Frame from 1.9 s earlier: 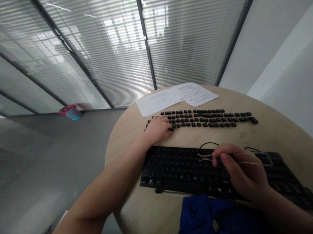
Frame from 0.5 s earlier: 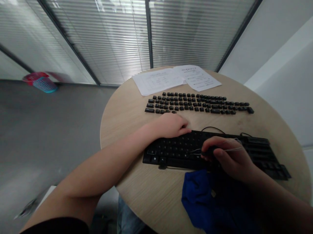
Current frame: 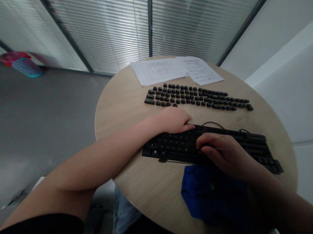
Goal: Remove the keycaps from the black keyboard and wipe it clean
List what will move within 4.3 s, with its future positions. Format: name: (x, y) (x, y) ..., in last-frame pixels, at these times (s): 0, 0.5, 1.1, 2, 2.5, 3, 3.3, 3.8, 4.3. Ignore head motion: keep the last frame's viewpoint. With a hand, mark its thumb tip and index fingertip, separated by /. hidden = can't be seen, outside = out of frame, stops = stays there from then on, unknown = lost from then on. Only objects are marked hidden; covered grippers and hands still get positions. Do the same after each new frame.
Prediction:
wire keycap puller: (205, 148) (203, 142) (201, 151) (214, 140) (236, 138) (235, 144) (239, 148) (227, 144) (219, 123)
black keycap: hidden hidden hidden (194, 142) (203, 126) (204, 127) (196, 112) (203, 131) (201, 117)
left hand: (194, 126)/(184, 125) (195, 126)/(184, 125) (194, 126)/(183, 125) (194, 127)/(182, 126) (201, 131)/(207, 129) (200, 137)/(200, 132) (197, 121)/(197, 117) (201, 138)/(207, 136) (180, 92)/(183, 96)
right hand: (197, 146)/(197, 152) (195, 137)/(196, 146) (189, 153)/(189, 155) (203, 142)/(201, 146) (227, 138)/(221, 138) (246, 152)/(220, 150) (269, 171)/(225, 154) (208, 137)/(202, 130) (201, 119)/(197, 118)

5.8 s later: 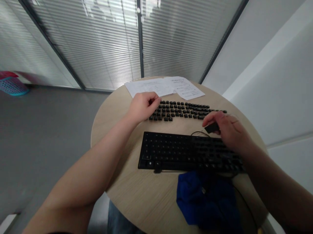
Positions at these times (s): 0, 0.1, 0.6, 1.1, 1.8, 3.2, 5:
wire keycap puller: (212, 127) (213, 141) (208, 153) (205, 150) (201, 154) (196, 161) hidden
left hand: (159, 100)/(157, 106) (161, 102)/(158, 108) (174, 131)/(171, 133) (172, 131)/(169, 134) (178, 136)/(174, 138) stops
right hand: (211, 114)/(203, 130) (207, 127)/(208, 141) (201, 153)/(199, 156) (200, 149)/(199, 154) (194, 154)/(196, 159) (190, 163)/(189, 164) unknown

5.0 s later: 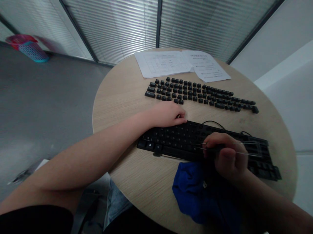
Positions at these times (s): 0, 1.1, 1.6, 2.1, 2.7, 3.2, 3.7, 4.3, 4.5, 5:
wire keycap puller: hidden (204, 146) (202, 152) (208, 151) (223, 140) (228, 136) (235, 144) (219, 141) (218, 140) hidden
black keycap: hidden hidden hidden hidden (196, 133) (197, 125) (191, 115) (196, 124) (198, 128) (198, 107)
left hand: (186, 120)/(180, 121) (186, 121)/(181, 122) (186, 121)/(181, 122) (185, 120)/(179, 121) (187, 119)/(186, 119) (196, 129)/(198, 128) (193, 120)/(192, 115) (199, 130)/(203, 114) (199, 130)/(202, 115) (172, 112)/(171, 114)

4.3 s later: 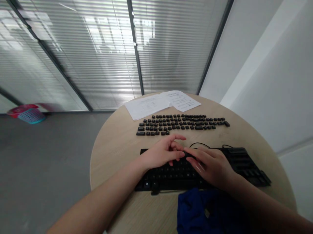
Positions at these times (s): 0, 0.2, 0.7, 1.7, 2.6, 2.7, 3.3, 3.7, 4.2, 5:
wire keycap puller: (202, 163) (203, 162) hidden hidden (213, 160) (208, 166) (208, 167) (207, 164) (207, 166) (206, 167)
black keycap: (183, 151) (186, 155) (183, 135) (173, 133) stops
left hand: (185, 157)/(187, 142) (186, 157)/(186, 143) (163, 145)/(162, 147) (161, 151)/(156, 154) (166, 148)/(163, 150) (166, 148)/(163, 150) (166, 147)/(163, 151) (168, 152)/(164, 151) (175, 161)/(173, 151) (176, 161)/(173, 152)
right hand: (190, 157)/(183, 152) (189, 155)/(183, 152) (184, 137)/(183, 136) (173, 135)/(173, 133) (202, 157)/(204, 163) (203, 167)/(202, 169) (202, 173)/(199, 174) (200, 168)/(200, 172) (200, 170)/(201, 174) (199, 170)/(203, 176)

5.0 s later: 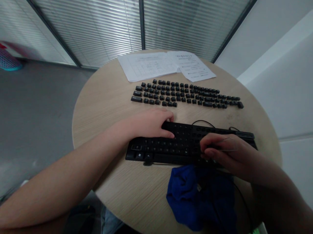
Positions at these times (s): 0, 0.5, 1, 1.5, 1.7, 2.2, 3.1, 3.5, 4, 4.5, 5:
wire keycap puller: (210, 148) (204, 152) (201, 154) (208, 158) (208, 159) (214, 153) (210, 131) (225, 139) (234, 148) (206, 147) (205, 145)
black keycap: hidden hidden hidden (186, 152) (185, 152) (189, 149) (181, 126) (178, 125) (183, 123) (187, 135) (188, 136)
left hand: (172, 136)/(170, 126) (173, 136)/(171, 126) (173, 136)/(171, 126) (173, 136)/(171, 126) (173, 136)/(170, 126) (172, 136)/(170, 126) (182, 134)/(183, 130) (181, 133)/(179, 128) (182, 132)/(184, 115) (186, 143)/(191, 125) (185, 141)/(189, 125)
right hand: (201, 150)/(203, 156) (195, 154)/(195, 159) (194, 158)/(193, 159) (210, 163)/(199, 160) (210, 161)/(199, 159) (224, 154)/(206, 153) (217, 126)/(205, 130) (239, 140)/(215, 144) (218, 139)/(206, 133) (191, 140)/(182, 131) (192, 138)/(186, 135)

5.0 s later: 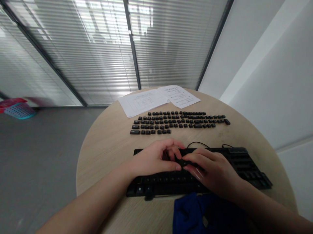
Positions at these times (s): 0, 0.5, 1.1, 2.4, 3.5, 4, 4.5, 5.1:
wire keycap puller: (202, 170) hidden hidden (212, 168) (215, 166) (213, 169) (211, 173) (208, 178)
black keycap: (183, 163) (179, 130) (174, 131) stops
left hand: (182, 168)/(184, 151) (163, 152)/(163, 153) (161, 152)/(162, 153) (167, 141)/(166, 147) (153, 145)/(159, 151) (158, 155)/(163, 162) (178, 159)/(180, 155) (179, 163)/(176, 158)
right hand: (188, 164)/(183, 161) (180, 132)/(179, 131) (176, 132)/(174, 130) (212, 167)/(205, 168) (210, 172)/(208, 173) (206, 175)/(206, 178) (203, 180)/(203, 181) (198, 182)/(201, 186)

